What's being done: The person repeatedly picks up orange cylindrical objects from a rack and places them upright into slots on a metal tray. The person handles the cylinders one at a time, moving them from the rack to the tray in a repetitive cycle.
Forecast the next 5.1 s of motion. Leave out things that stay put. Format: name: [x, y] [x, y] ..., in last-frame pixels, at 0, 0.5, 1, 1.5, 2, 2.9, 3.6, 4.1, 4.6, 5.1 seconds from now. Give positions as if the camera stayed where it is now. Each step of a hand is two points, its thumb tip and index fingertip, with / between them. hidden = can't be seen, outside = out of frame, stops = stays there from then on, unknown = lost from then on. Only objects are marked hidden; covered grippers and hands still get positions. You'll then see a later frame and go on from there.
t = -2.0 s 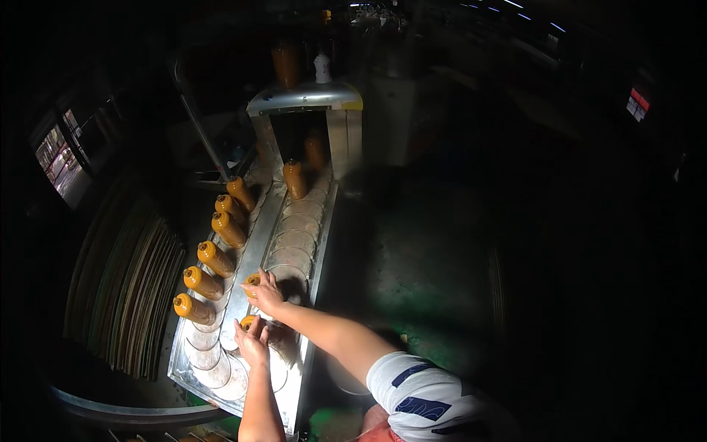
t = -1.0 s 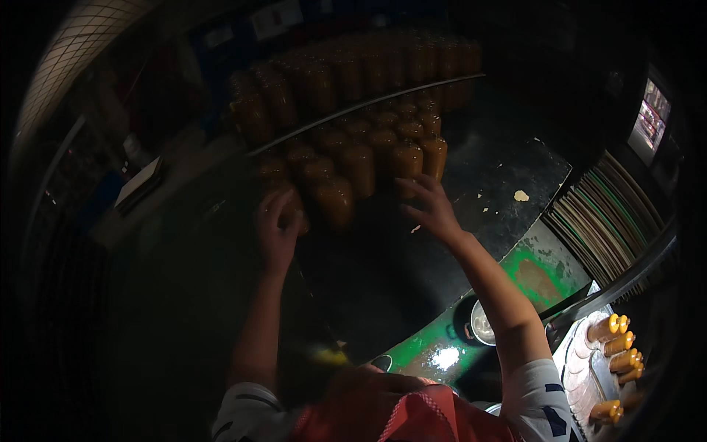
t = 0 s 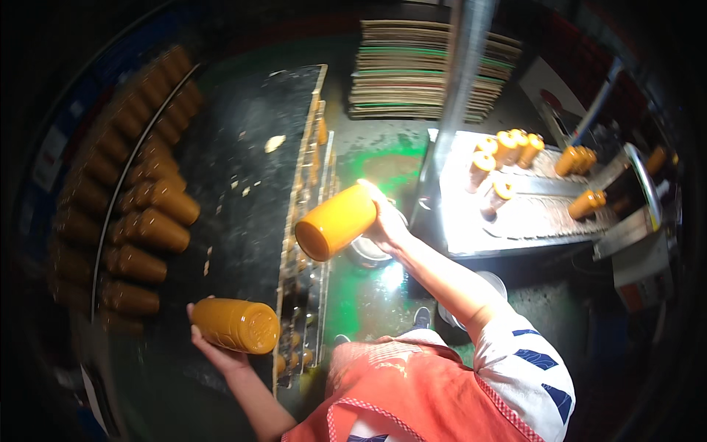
orange glazed bottle: [337, 222] [412, 174] [429, 169] [588, 191] [578, 194] [606, 155] [606, 155] [606, 155] hidden hidden
orange glazed bottle: [234, 325] [349, 201] [336, 185] [360, 201] [487, 128] hidden hidden hidden hidden hidden
orange glazed bottle: hidden hidden hidden hidden [522, 147] [490, 147] [535, 198] [543, 205] hidden hidden
orange glazed bottle: hidden hidden hidden hidden hidden [470, 163] [480, 192] [511, 202] [533, 204] hidden
left hand: [193, 328]/[192, 304] [343, 202]/[358, 195] [340, 192]/[354, 186] [349, 196]/[370, 198] [465, 91]/[455, 92] [450, 172]/[451, 159] [483, 199]/[480, 182] [516, 202]/[514, 192] [508, 244]/[508, 237] [243, 310]/[235, 294]
right hand: [368, 189]/[354, 188] [416, 174]/[394, 176] [425, 172]/[404, 171] [599, 203]/[599, 199] [571, 198]/[576, 191] [495, 135]/[498, 130] [545, 185]/[551, 179] [559, 191]/[565, 190] [540, 246]/[539, 244] [307, 253]/[298, 244]

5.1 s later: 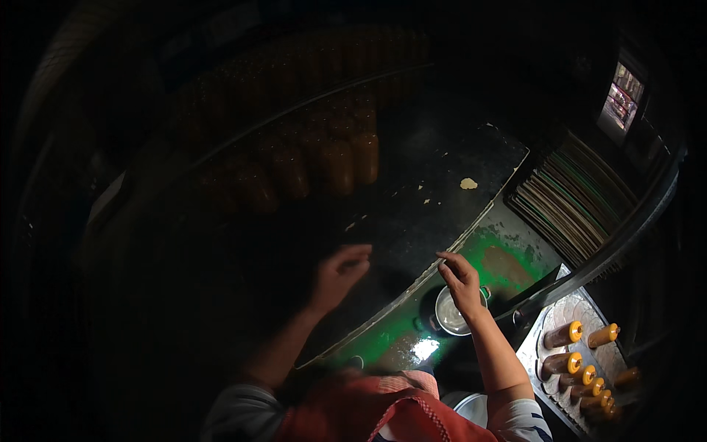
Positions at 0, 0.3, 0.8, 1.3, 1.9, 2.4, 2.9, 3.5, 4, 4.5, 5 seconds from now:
orange glazed bottle: [338, 168] [334, 168] [334, 166] [501, 304] [498, 417] [530, 424] [591, 363] [628, 371] hidden hidden hidden
orange glazed bottle: hidden [254, 187] [255, 188] [424, 282] [528, 384] [558, 380] [588, 355] [620, 364] hidden hidden hidden
orange glazed bottle: hidden [288, 170] [288, 170] hidden hidden hidden hidden hidden hidden [288, 175] [313, 175]
left hand: [365, 269]/[369, 253] [266, 185]/[257, 165] [257, 188]/[250, 174] [368, 246]/[371, 227] [512, 377]/[510, 384] [545, 361]/[543, 370] [569, 363]/[577, 358] [574, 304]/[587, 313] [461, 257]/[476, 249] [224, 191]/[215, 175] [214, 202]/[207, 188]
right hand: [439, 269]/[437, 258] [332, 175]/[330, 152] [327, 180]/[321, 162] [513, 308]/[519, 294] [502, 416]/[499, 407] [531, 427]/[533, 419] [580, 356]/[589, 351] [603, 357]/[607, 330] [458, 302]/[462, 268] [282, 181]/[274, 159] [318, 188]/[314, 168]

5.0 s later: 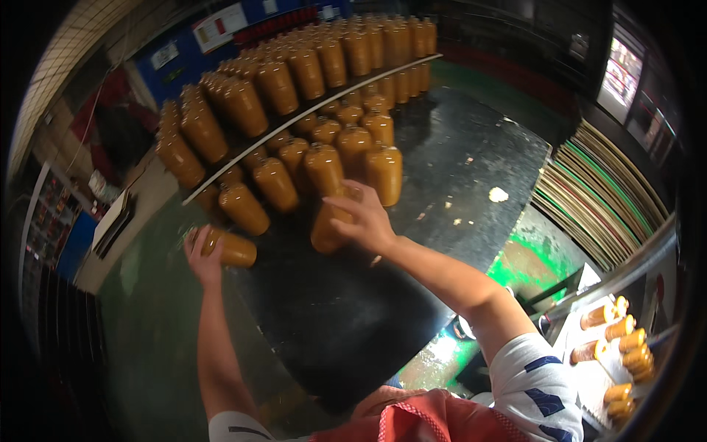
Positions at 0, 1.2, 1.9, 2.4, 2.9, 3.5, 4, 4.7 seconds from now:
orange glazed bottle: [334, 222] [564, 433] hidden hidden hidden hidden hidden hidden
orange glazed bottle: [226, 248] [544, 390] [568, 350] [588, 322] [588, 351] [598, 361] hidden hidden
left hand: [219, 240]/[209, 226] [546, 400]/[546, 400] [573, 317]/[568, 333] [579, 331]/[586, 320] [581, 363]/[590, 355] [579, 324]/[583, 313] [581, 344]/[589, 329] [584, 363]/[592, 347]
right hand: [337, 223]/[330, 200] [530, 428]/[528, 420] [616, 378]/[623, 376] [616, 368]/[623, 360] [593, 353]/[602, 348] [586, 344]/[597, 334] [591, 350]/[597, 348] [604, 373]/[609, 376]

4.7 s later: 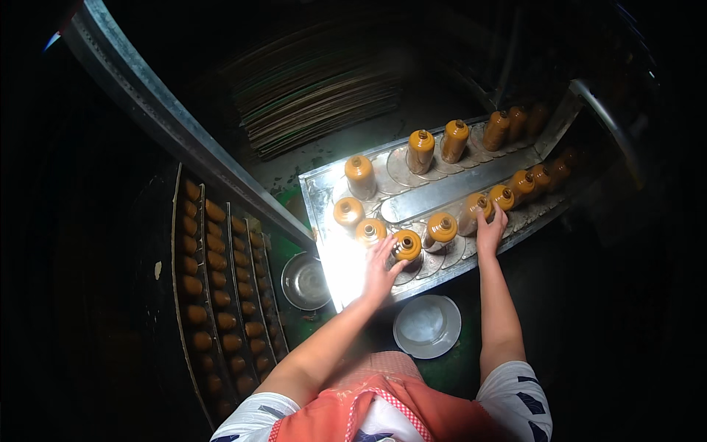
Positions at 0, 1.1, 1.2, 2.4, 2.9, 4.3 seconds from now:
orange glazed bottle: hidden [129, 386] [131, 381] [332, 351] [433, 342] hidden
orange glazed bottle: hidden [140, 404] [140, 402] [248, 388] [377, 320] hidden
left hand: [405, 262]/[396, 240] [139, 401]/[127, 398] [139, 397]/[126, 394] [208, 374]/[219, 355] [394, 311]/[406, 311] [418, 150]/[420, 135]
right hand: [479, 211]/[493, 202] [135, 386]/[122, 385] [133, 386]/[121, 385] [363, 337]/[360, 324] [437, 331]/[432, 325] [492, 215]/[494, 203]

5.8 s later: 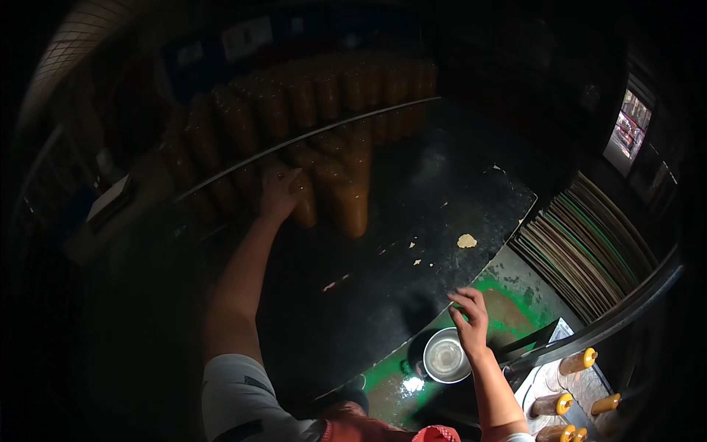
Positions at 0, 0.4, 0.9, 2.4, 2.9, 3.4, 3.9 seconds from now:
orange glazed bottle: [350, 207] [347, 202] [475, 323] outside [565, 403] [576, 406] hidden
orange glazed bottle: [300, 199] [293, 201] [387, 301] [530, 408] [555, 388] [564, 399] hidden
left hand: [296, 194]/[292, 173] [302, 202]/[297, 183] [367, 279]/[369, 251] [546, 397]/[542, 410] [552, 398]/[561, 392] [510, 405]/[514, 403] [397, 257]/[399, 242]
right hand: [453, 320]/[453, 308] [334, 204]/[333, 182] [513, 327]/[517, 312] outside [563, 399]/[572, 393] [518, 430]/[527, 424] [478, 400]/[479, 394]

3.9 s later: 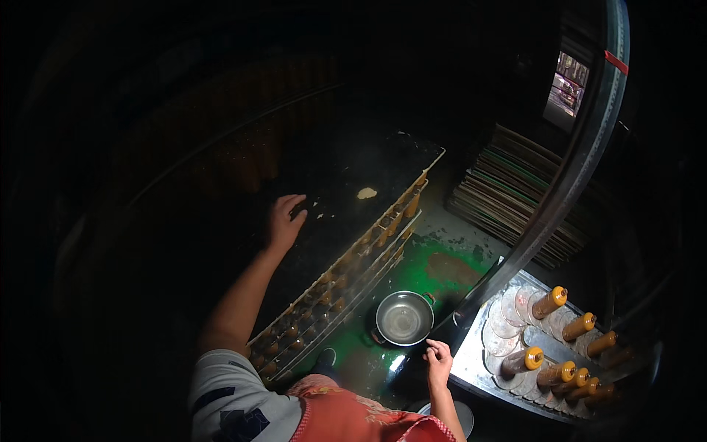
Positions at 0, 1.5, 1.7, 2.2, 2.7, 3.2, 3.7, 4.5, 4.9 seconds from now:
orange glazed bottle: hidden [385, 252] [437, 350] [444, 431] [466, 437] [572, 359] [572, 359] [572, 359] hidden
orange glazed bottle: hidden [277, 235] [363, 318] [452, 381] [471, 374] [532, 358] [546, 346] [553, 353] hidden
left hand: [300, 213]/[299, 200] [263, 230]/[263, 211] [359, 282]/[366, 275] [461, 379]/[463, 390] [476, 374]/[475, 389] [534, 350]/[540, 345] [535, 360]/[551, 353] [417, 366]/[421, 364] [211, 209]/[210, 196]
right hand: [428, 350]/[427, 344] [419, 250]/[423, 238] [478, 350]/[473, 340] [454, 428]/[457, 418] [485, 434]/[486, 421] [574, 356]/[585, 354] [563, 350]/[574, 347] [451, 402]/[457, 390] [424, 364]/[423, 352]

